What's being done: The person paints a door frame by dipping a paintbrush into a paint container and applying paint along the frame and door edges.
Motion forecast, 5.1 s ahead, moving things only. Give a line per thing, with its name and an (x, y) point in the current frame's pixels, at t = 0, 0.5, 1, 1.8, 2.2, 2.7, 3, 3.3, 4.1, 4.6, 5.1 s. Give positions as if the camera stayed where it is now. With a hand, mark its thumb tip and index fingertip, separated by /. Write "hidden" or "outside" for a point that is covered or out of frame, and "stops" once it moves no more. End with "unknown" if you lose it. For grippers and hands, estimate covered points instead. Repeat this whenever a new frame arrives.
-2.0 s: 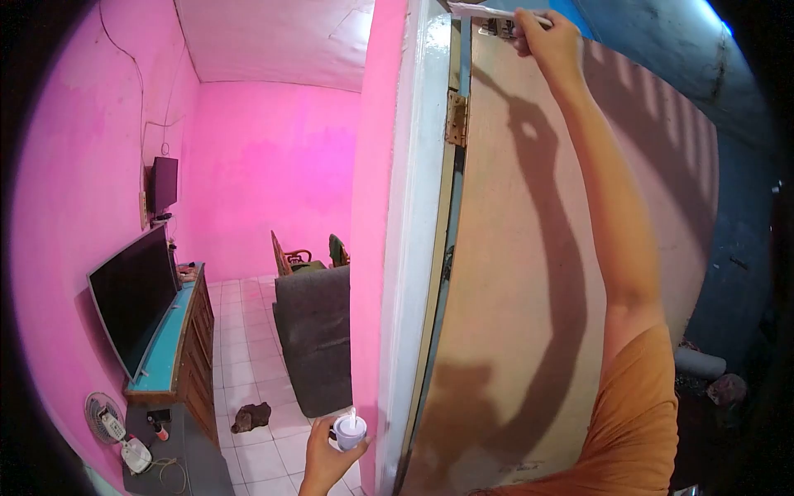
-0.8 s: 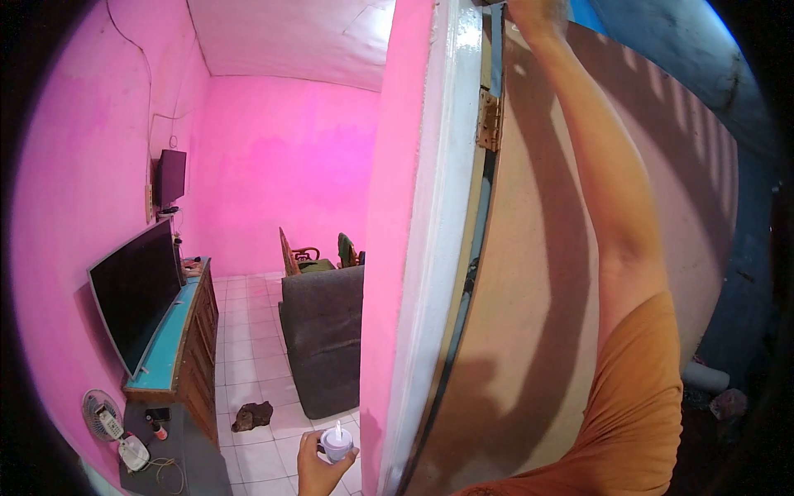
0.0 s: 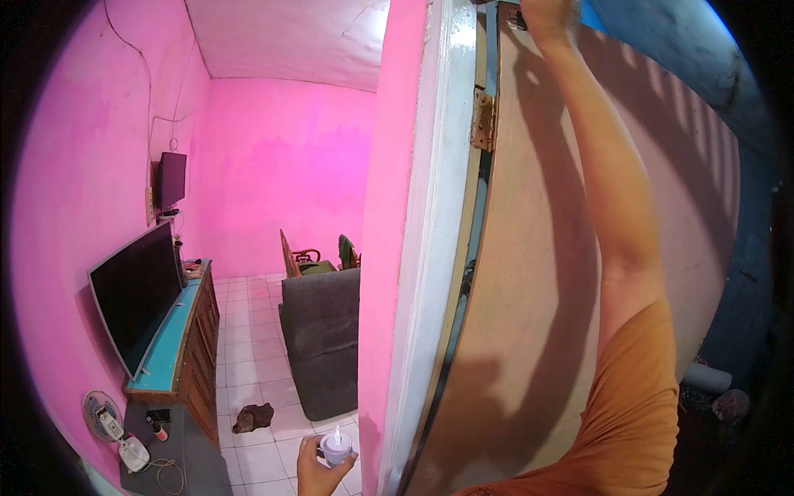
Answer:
paint-stained paintbrush: hidden hidden hidden hidden hidden hidden hidden hidden (575, 22) (529, 85) hidden
small white paint container: (335, 449) (332, 450) (334, 449) (337, 450) (336, 452) (334, 455) (328, 460) (328, 460) (333, 455) (351, 440) (355, 449)
left hand: (354, 455)/(329, 437) (352, 457)/(326, 436) (354, 455)/(329, 436) (356, 456)/(330, 438) (355, 458)/(331, 441) (354, 463)/(327, 444) (349, 466)/(322, 446) (349, 467)/(321, 448) (351, 465)/(326, 448) (369, 455)/(344, 429) (372, 460)/(351, 433)
right hand: outside outside outside outside outside outside outside outside (563, 9)/(561, 17) (560, 101)/(557, 81) outside

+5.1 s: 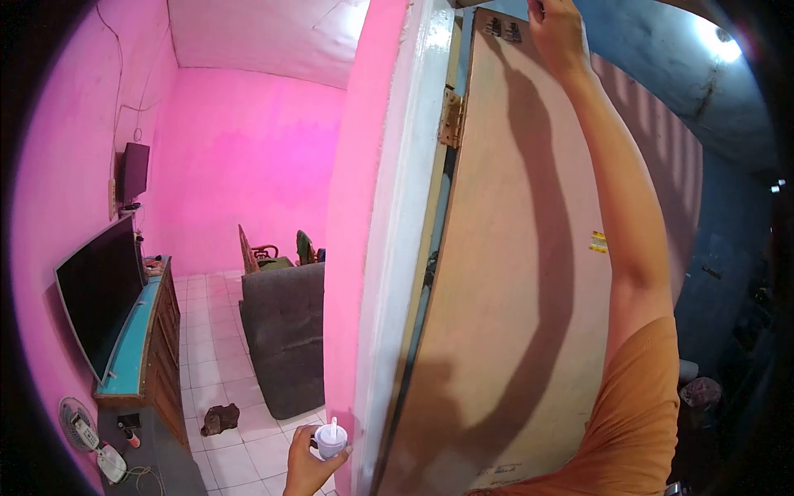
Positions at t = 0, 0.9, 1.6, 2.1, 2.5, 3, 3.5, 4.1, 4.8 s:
small white paint container: (330, 441) (321, 440) (330, 447) (326, 451) (328, 448) (334, 444) (335, 448) (337, 452) (337, 464)
left hand: (348, 452)/(324, 425) (336, 451)/(314, 425) (346, 457)/(323, 432) (344, 460)/(320, 437) (347, 456)/(320, 434) (350, 454)/(325, 430) (353, 461)/(329, 433) (352, 463)/(332, 437) (353, 475)/(332, 448)
right hand: outside (539, 1)/outside outside (601, 11)/(599, 0) (544, 15)/(539, 6) (587, 18)/(584, 5) (606, 10)/outside outside outside

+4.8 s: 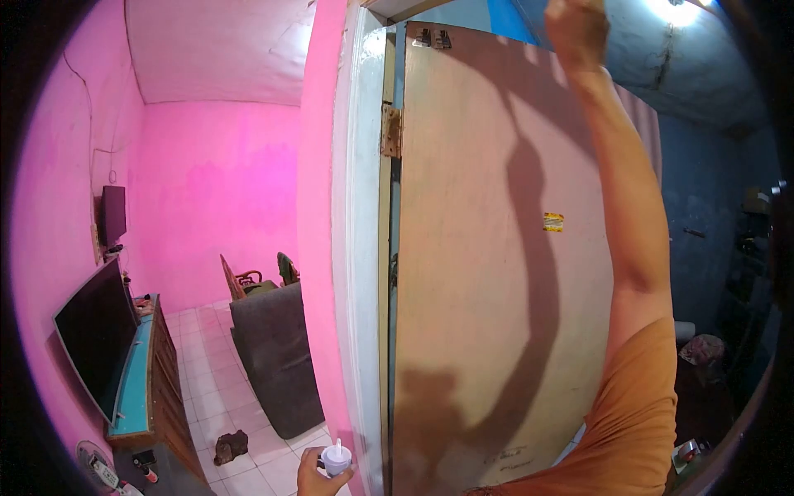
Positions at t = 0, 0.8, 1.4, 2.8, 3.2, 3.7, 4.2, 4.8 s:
paint-stained paintbrush: hidden hidden (554, 108) (407, 425) (405, 413) (403, 417) (405, 404) (474, 198)
small white paint container: (336, 461) (339, 472) (349, 479) (391, 454) (380, 448) (370, 440) (365, 430) (354, 439)
left hand: (352, 470)/(329, 447) (358, 481)/(335, 458) (365, 490)/(343, 467) (407, 463)/(383, 442) (396, 458)/(372, 436) (384, 451)/(362, 428) (380, 440)/(357, 416) (371, 450)/(349, 430)
right hand: outside outside (591, 137)/(591, 119) (412, 419)/(409, 412) (415, 399)/(413, 395) (429, 396)/(425, 400) (434, 389)/(429, 394) (511, 193)/(505, 210)

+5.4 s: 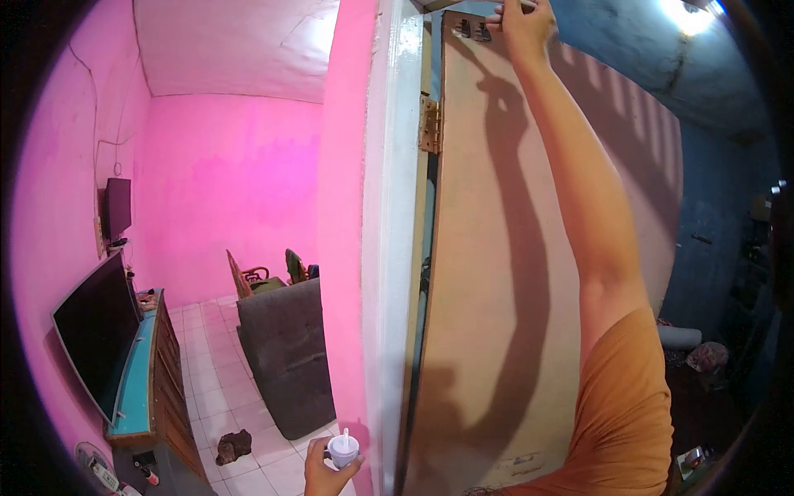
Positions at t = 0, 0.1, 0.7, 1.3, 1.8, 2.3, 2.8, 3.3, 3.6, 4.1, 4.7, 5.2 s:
small white paint container: (342, 451) (337, 449) (326, 442) (323, 440) (314, 438) (306, 438) (312, 441) (325, 450) (334, 456) (343, 463) (351, 466) (349, 469)
left hand: (361, 460)/(338, 437) (354, 457)/(329, 435) (341, 450)/(319, 429) (340, 448)/(318, 428) (331, 445)/(309, 425) (324, 447)/(302, 426) (330, 449)/(308, 427) (342, 458)/(322, 437) (349, 464)/(329, 442) (360, 471)/(338, 449) (367, 475)/(345, 451) (366, 477)/(343, 453)
right hand: outside outside outside outside outside outside outside outside outside outside outside outside/(634, 2)

